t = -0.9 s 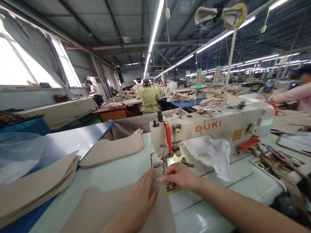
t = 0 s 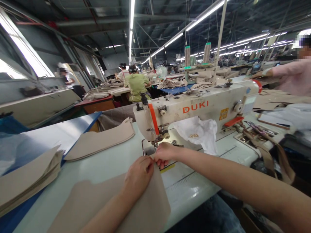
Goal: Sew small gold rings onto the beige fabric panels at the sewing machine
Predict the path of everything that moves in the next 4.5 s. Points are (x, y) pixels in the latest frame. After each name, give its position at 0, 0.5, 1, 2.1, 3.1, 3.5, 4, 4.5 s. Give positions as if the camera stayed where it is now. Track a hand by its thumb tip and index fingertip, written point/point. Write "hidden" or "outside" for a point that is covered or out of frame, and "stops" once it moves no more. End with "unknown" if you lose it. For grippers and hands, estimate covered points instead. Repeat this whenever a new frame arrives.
beige fabric panel: (114, 204) (114, 201) (115, 196) (118, 193) (114, 196) (120, 184) (123, 174) (123, 171)
left hand: (150, 164)/(154, 168) (151, 164)/(154, 167) (153, 163)/(154, 169) (155, 162)/(156, 167) (152, 165)/(157, 164) (156, 158)/(160, 158) (155, 152)/(159, 152) (155, 151)/(159, 151)
right hand: (154, 162)/(156, 165) (168, 177)/(165, 176) (158, 183)/(160, 182) (157, 183)/(160, 182) (158, 174)/(157, 172) (161, 167)/(161, 165) (161, 161)/(161, 160) (160, 159)/(159, 158)

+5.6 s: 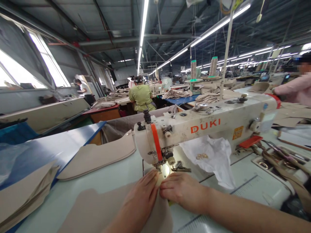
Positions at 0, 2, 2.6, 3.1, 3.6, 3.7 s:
beige fabric panel: (117, 211) (46, 180) (101, 154) stops
beige fabric panel: (20, 191) (20, 191) (20, 191) outside hidden hidden
left hand: (156, 187)/(160, 177) (20, 210)/(43, 193) (111, 166)/(107, 157) (27, 202)/(16, 198) outside outside
right hand: (162, 199)/(166, 198) (155, 217)/(148, 209) (157, 206)/(150, 208) (157, 211)/(152, 213) (156, 214)/(151, 216) (158, 214)/(152, 213)

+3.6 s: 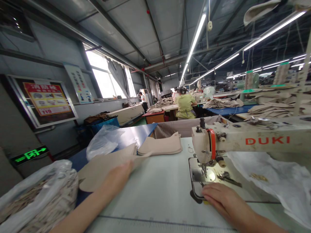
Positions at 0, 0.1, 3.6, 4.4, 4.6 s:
beige fabric panel: (107, 168) (125, 197) hidden hidden (197, 185)
left hand: (130, 167)/(135, 170) (152, 199)/(160, 196) unknown
right hand: (205, 196)/(200, 198) (206, 199)/(200, 197) (257, 183)/(254, 188) (246, 164)/(247, 169) (245, 166)/(244, 169)

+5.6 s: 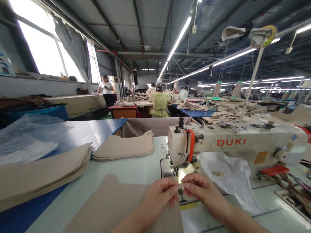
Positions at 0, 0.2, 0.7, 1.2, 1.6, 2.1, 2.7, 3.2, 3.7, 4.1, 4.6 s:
beige fabric panel: (126, 208) (126, 208) (126, 208) (126, 208) (126, 208) (126, 208) (126, 208) (126, 208) (126, 215) (125, 223) (124, 220)
small gold ring: (182, 186) (181, 188) (178, 186) (178, 193) (177, 189) (175, 188) (176, 190) (177, 193) (171, 187) (172, 188) hidden
small beige fabric tab: (179, 187) (179, 188) (175, 186) (176, 194) (176, 190) (177, 188) (178, 189) (180, 193) (176, 186) (174, 184) (176, 182)
left hand: (180, 187)/(180, 194) (181, 188)/(178, 192) (180, 188)/(176, 186) (178, 197)/(175, 197) (177, 192)/(172, 193) (179, 191)/(173, 190) (176, 191)/(172, 190) (175, 195)/(171, 195) (165, 194)/(169, 184) (169, 196)/(172, 191) (175, 190)/(177, 196)
right hand: (185, 186)/(183, 184) (182, 189)/(181, 188) (179, 186)/(179, 184) (175, 198)/(179, 192) (180, 190)/(180, 195) (180, 189)/(180, 195) (180, 191)/(181, 193) (182, 200)/(184, 201) (178, 190)/(179, 192) stops

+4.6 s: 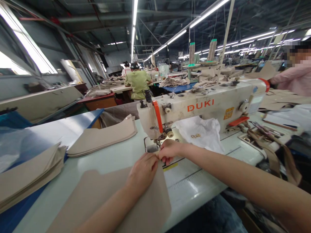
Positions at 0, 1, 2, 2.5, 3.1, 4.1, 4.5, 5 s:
beige fabric panel: (112, 197) (115, 193) (117, 190) (114, 193) (117, 187) (123, 177) (123, 181) (122, 178)
left hand: (156, 161)/(160, 165) (156, 160)/(158, 165) (157, 159)/(160, 162) (157, 161)/(160, 163) (157, 156)/(161, 157) (156, 149)/(161, 150) (158, 152)/(162, 150) (157, 152)/(161, 150)
right hand: (159, 160)/(160, 161) (161, 180)/(163, 180) (161, 179)/(164, 178) (162, 173)/(161, 171) (163, 167)/(163, 166) (164, 158)/(163, 158) (165, 161)/(165, 160) (165, 161)/(165, 161)

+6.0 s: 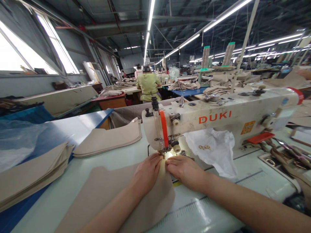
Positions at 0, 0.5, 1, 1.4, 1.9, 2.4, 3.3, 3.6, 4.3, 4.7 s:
beige fabric panel: (119, 194) outside (71, 175) (108, 138) (105, 143) stops
beige fabric panel: (28, 173) (28, 173) (28, 173) (28, 173) (28, 173) outside outside outside outside outside
left hand: (159, 162)/(165, 159) (144, 195)/(148, 173) (29, 203)/(54, 180) (112, 145)/(113, 140) (82, 168)/(83, 151) (4, 183)/(17, 187) outside unknown
right hand: (167, 174)/(167, 173) (159, 196)/(156, 195) (161, 192)/(159, 193) (161, 188)/(158, 192) (163, 191)/(159, 195) (161, 192)/(159, 197) (144, 227)/(135, 203) (143, 227)/(136, 203) outside/(133, 207) outside/(128, 203)

